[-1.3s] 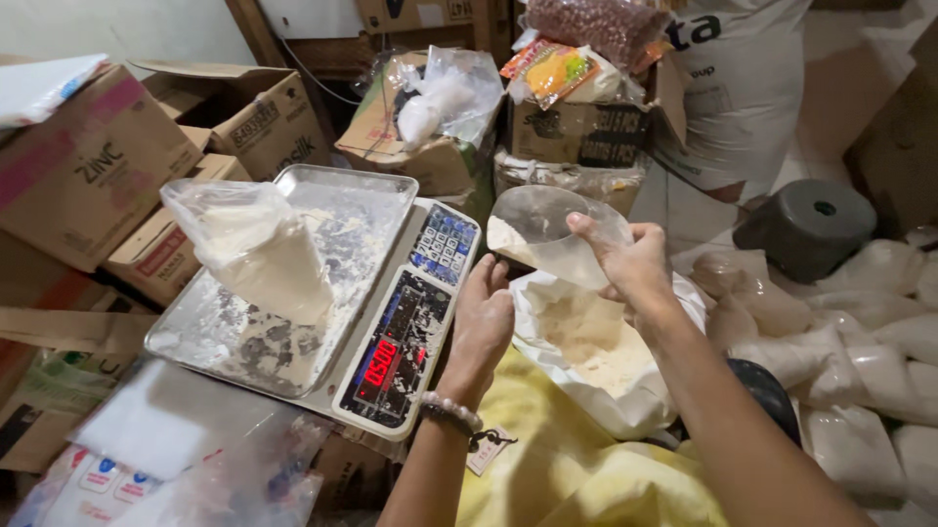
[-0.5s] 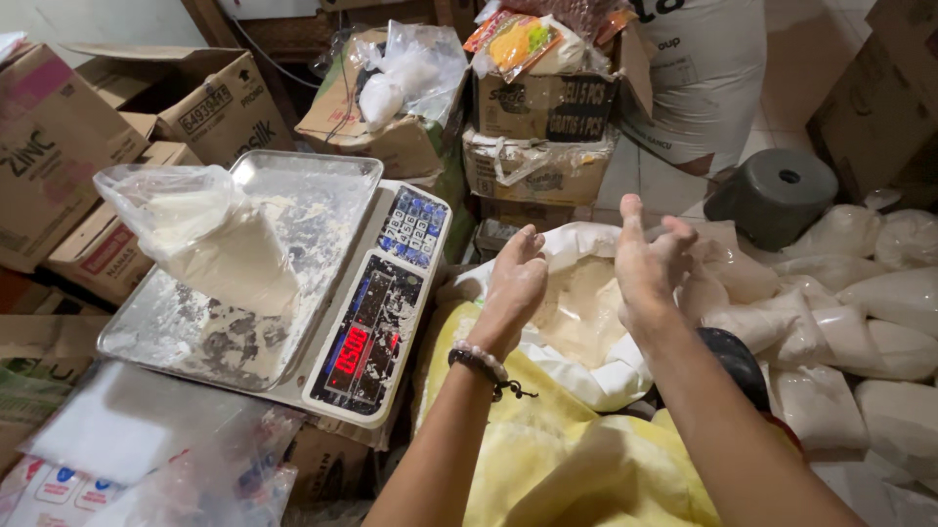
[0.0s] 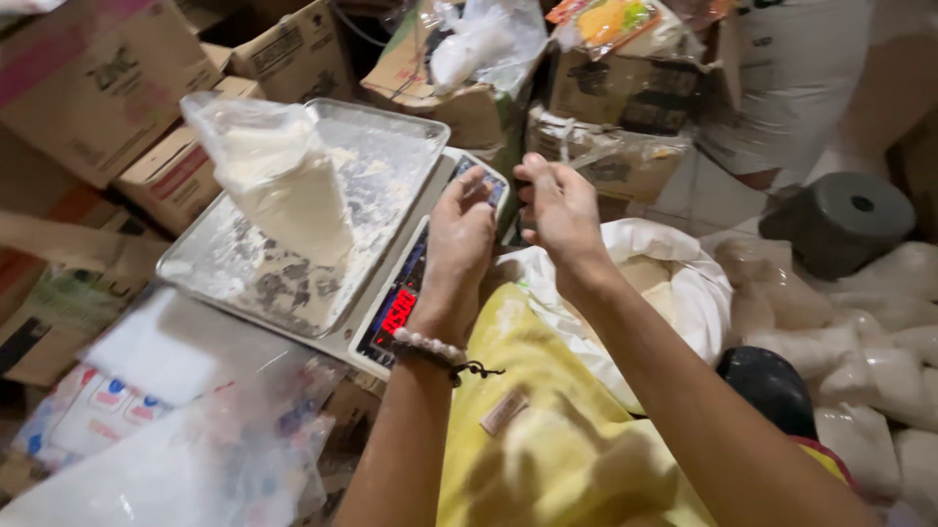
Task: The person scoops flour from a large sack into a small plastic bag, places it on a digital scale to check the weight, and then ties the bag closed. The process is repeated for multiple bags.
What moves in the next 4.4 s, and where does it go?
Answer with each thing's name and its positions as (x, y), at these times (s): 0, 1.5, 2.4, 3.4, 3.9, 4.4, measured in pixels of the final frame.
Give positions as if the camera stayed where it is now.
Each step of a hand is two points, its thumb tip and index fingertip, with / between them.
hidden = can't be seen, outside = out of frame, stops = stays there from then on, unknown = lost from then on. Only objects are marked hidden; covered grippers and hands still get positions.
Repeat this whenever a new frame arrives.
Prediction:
small plastic bag filled with flour: (278, 179) (280, 185) (261, 166) (275, 187) (304, 203) (318, 217)
left hand: (485, 210)/(483, 174) (213, 153)/(240, 176) (123, 70)/(125, 76) (229, 134)/(190, 42) (306, 132)/(240, 125) (292, 142)/(247, 123)
right hand: (533, 160)/(517, 176) (296, 112)/(302, 120) outside/(336, 3) (266, 120)/(259, 143) (222, 107)/(223, 126) (167, 98)/(220, 159)

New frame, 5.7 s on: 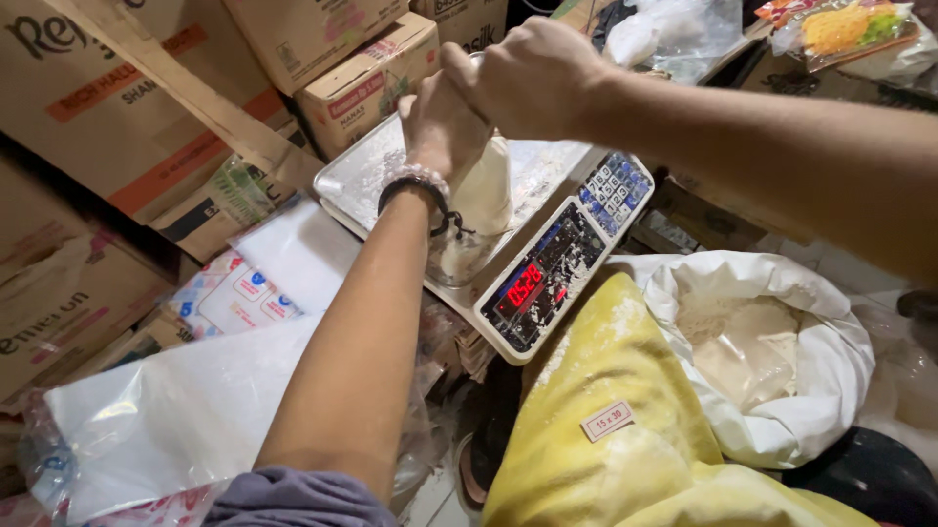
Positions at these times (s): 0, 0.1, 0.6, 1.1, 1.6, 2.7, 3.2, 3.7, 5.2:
small plastic bag filled with flour: (478, 179) (480, 176) (480, 187) (478, 183) (487, 176) (469, 150) (455, 184) (458, 195) (463, 202)
left hand: (487, 103)/(479, 107) (490, 105)/(497, 115) (477, 67)/(498, 122) (437, 80)/(481, 52) (456, 102)/(459, 105) (455, 114)/(454, 125) (440, 106)/(426, 106) (447, 140)/(444, 125) (461, 112)/(461, 117)
right hand: (483, 84)/(479, 58) (493, 100)/(507, 74) (525, 68)/(530, 59) (488, 74)/(485, 86) (483, 79)/(472, 76) (461, 122)/(454, 150) (470, 85)/(452, 137) (458, 139)/(465, 43) (479, 102)/(480, 105)

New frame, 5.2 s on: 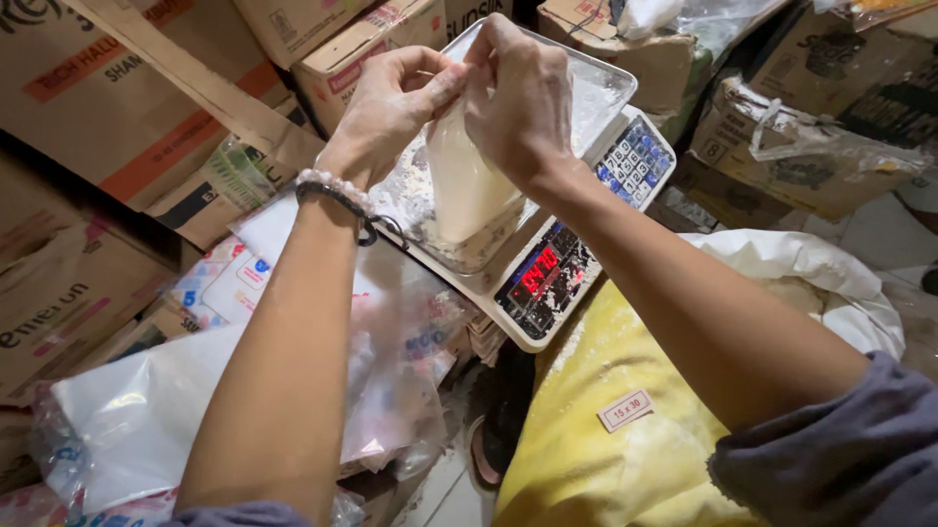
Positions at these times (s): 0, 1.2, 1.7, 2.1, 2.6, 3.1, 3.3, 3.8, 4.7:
small plastic bag filled with flour: (466, 173) (471, 177) (492, 184) (487, 181) (514, 144) (597, 189) (647, 208) (798, 280) outside
left hand: (463, 72)/(463, 78) (445, 34)/(460, 68) outside/(485, 42) (476, 8)/(490, 54) (433, 125)/(461, 139) (509, 168)/(561, 180) (556, 186)/(594, 186) (704, 241)/(707, 219) outside
right hand: (482, 60)/(483, 63) (459, 82)/(473, 75) (471, 113)/(472, 45) (492, 85)/(484, 62) (588, 54)/(554, 71) (738, 91)/(683, 107) (800, 130)/(738, 141) outside/(883, 211) outside

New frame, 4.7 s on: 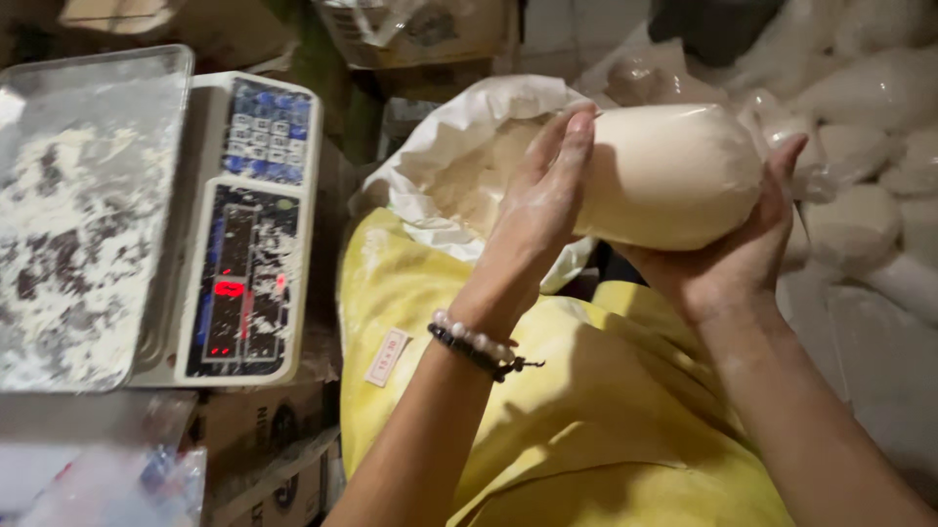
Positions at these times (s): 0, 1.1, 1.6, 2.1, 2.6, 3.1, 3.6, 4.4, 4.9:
left hand: (577, 126)/(581, 113) (673, 181)/(674, 188) (581, 234)/(588, 243) (562, 232)/(570, 239) (486, 268)/(491, 257) (377, 317)/(388, 299) (248, 371)/(267, 347) outside/(80, 511) outside/(83, 525)
right hand: (817, 139)/(685, 113) (753, 170)/(700, 167) (605, 231)/(595, 230) (580, 236)/(572, 226) (527, 253)/(519, 241) (387, 307)/(377, 301) (272, 364)/(262, 355) (141, 513)/(162, 488) (149, 498)/(164, 482)

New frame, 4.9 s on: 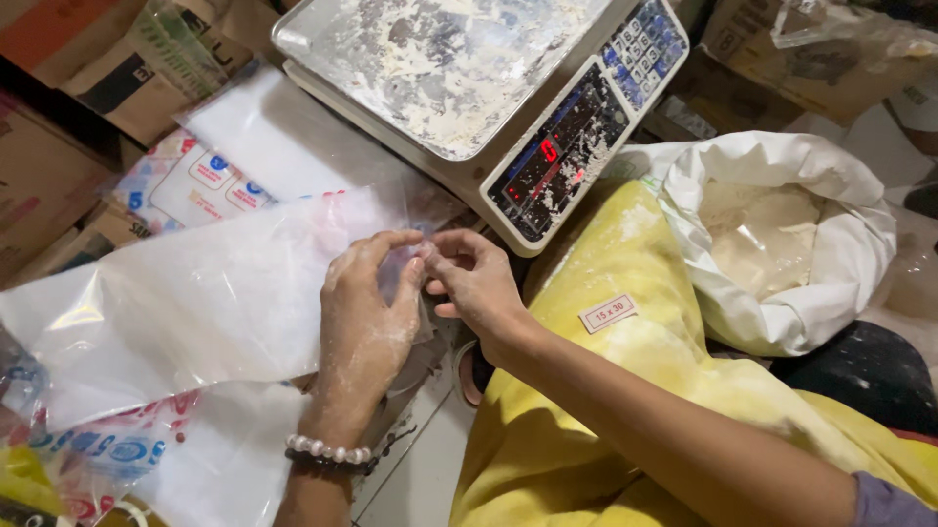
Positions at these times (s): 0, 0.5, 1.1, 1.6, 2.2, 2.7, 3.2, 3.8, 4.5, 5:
empty clear plastic bag: hidden hidden (241, 296) (248, 294) (399, 175) (591, 113) (776, 132) (901, 168) (834, 214) (843, 214)
left hand: (420, 260)/(412, 239) (391, 267)/(375, 275) (382, 238)/(370, 255) (407, 273)/(373, 232) (363, 224)/(362, 208) (422, 205)/(418, 189) (603, 211)/(590, 244) (760, 253)/(741, 268) (804, 219)/(776, 239) (855, 212)/(832, 233)
right hand: (424, 255)/(426, 252) (404, 260)/(409, 246) (365, 219)/(378, 230) (384, 240)/(390, 238) (456, 65)/(455, 104) (887, 3)/(856, 5) outside outside (871, 201)/(853, 181) (837, 246)/(851, 185)

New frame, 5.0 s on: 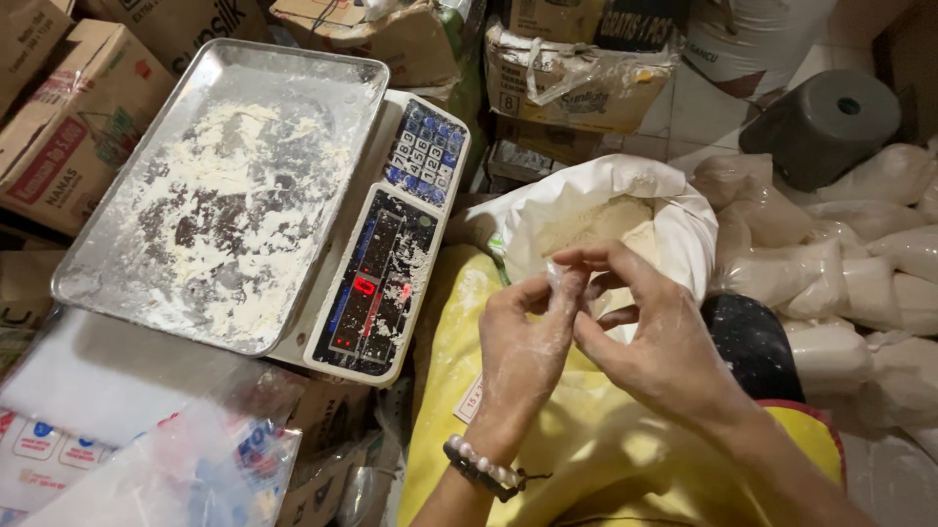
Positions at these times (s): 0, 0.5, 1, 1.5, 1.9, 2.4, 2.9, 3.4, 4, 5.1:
empty clear plastic bag: (572, 278) (588, 300) (575, 315) (602, 305) (610, 325) (625, 304) (617, 280) (589, 239) (600, 254) (606, 251)
left hand: (578, 274)/(584, 286) (611, 307)/(574, 337) (528, 277)/(520, 295) (526, 296)/(539, 310) (531, 276)/(513, 319) (555, 264)/(585, 233) (577, 237)/(605, 213) (579, 279)/(507, 185) (544, 268)/(584, 257) (555, 248)/(572, 212)
right hand: (571, 315)/(560, 257) (615, 284)/(616, 270) (613, 319)/(614, 300) (678, 293)/(666, 293) (674, 275)/(683, 306) (677, 266)/(643, 255) (629, 274)/(636, 260) (611, 305)/(619, 278) (595, 305)/(633, 224) (579, 284)/(606, 236)

